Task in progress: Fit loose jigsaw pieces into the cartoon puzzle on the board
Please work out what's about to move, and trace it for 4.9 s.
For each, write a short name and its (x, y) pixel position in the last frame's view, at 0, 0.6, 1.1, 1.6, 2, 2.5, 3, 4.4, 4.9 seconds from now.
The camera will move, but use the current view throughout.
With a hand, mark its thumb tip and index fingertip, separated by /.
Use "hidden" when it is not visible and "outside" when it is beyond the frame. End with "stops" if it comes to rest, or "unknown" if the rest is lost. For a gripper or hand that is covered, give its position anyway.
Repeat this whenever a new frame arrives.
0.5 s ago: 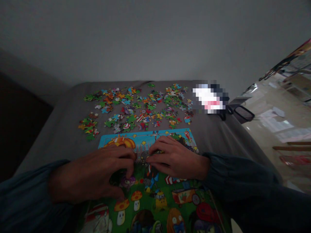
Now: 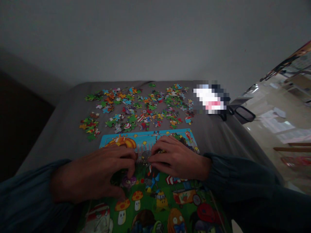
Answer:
left hand: (120, 196)/(127, 182) (122, 195)/(130, 180) (122, 194)/(129, 180) (121, 192)/(128, 181) (122, 192)/(128, 181) (122, 193)/(128, 181) (124, 190)/(128, 177) (129, 170)/(133, 162) (129, 172)/(133, 163)

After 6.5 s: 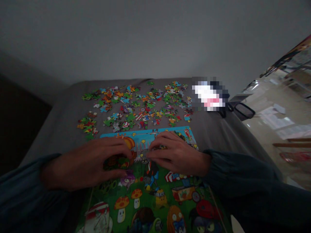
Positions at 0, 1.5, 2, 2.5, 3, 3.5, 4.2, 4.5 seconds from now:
left hand: (128, 174)/(133, 163) (126, 184)/(129, 169) (127, 182)/(128, 170) (129, 181)/(129, 168) (122, 194)/(132, 167) (123, 192)/(132, 168) (112, 131)/(112, 125) (102, 122)/(105, 114)
right hand: (152, 160)/(148, 158) (154, 156)/(149, 156) (154, 157)/(150, 157) (154, 157)/(149, 158) (154, 157)/(150, 157) (154, 157)/(149, 158) (175, 118)/(169, 112) (181, 110)/(178, 104)

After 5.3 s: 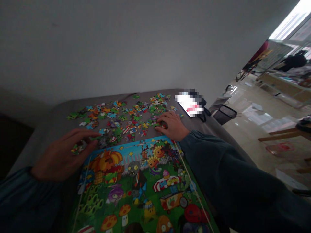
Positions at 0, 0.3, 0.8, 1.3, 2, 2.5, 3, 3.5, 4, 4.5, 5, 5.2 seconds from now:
small loose jigsaw piece: hidden hidden hidden hidden hidden hidden (105, 138) (103, 141) (103, 143) (142, 182) hidden hidden
left hand: (97, 142)/(99, 136) (101, 146)/(105, 141) (107, 156)/(112, 152) (108, 157)/(113, 155) (107, 157)/(113, 156) (102, 151)/(108, 148) (108, 140)/(109, 134) (103, 145)/(103, 137) (100, 142)/(98, 140) (139, 185)/(138, 183) (143, 188)/(156, 165) (153, 191)/(162, 166)
right hand: (155, 128)/(157, 123) (150, 142)/(151, 135) (122, 218)/(127, 193) (122, 220)/(126, 196) (121, 225)/(114, 197) (134, 192)/(122, 190) (135, 179)/(127, 180) (146, 149)/(140, 150) (147, 150)/(142, 151) (143, 190)/(145, 189) (162, 138)/(154, 131) (162, 136)/(151, 132)

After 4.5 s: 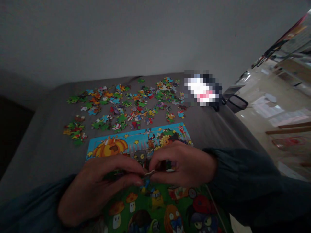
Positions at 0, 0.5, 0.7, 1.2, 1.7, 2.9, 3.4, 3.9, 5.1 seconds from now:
joined sunflower jigsaw pieces: (165, 140) (163, 145) (164, 144) (174, 178) outside outside outside stops
left hand: (146, 178)/(145, 174) (149, 178)/(164, 156) (160, 182)/(170, 157) (167, 220)/(179, 202) outside outside unknown
right hand: (150, 182)/(152, 181) (171, 128)/(162, 119) (171, 124)/(158, 120) (165, 116)/(158, 113) (167, 121)/(161, 118) (166, 127)/(160, 124) stops

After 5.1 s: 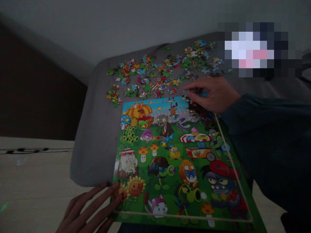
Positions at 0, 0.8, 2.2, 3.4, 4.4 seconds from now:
left hand: (103, 211)/(119, 197) (105, 206)/(119, 192) (106, 209)/(120, 196) (122, 208)/(136, 191) (121, 198)/(135, 178)

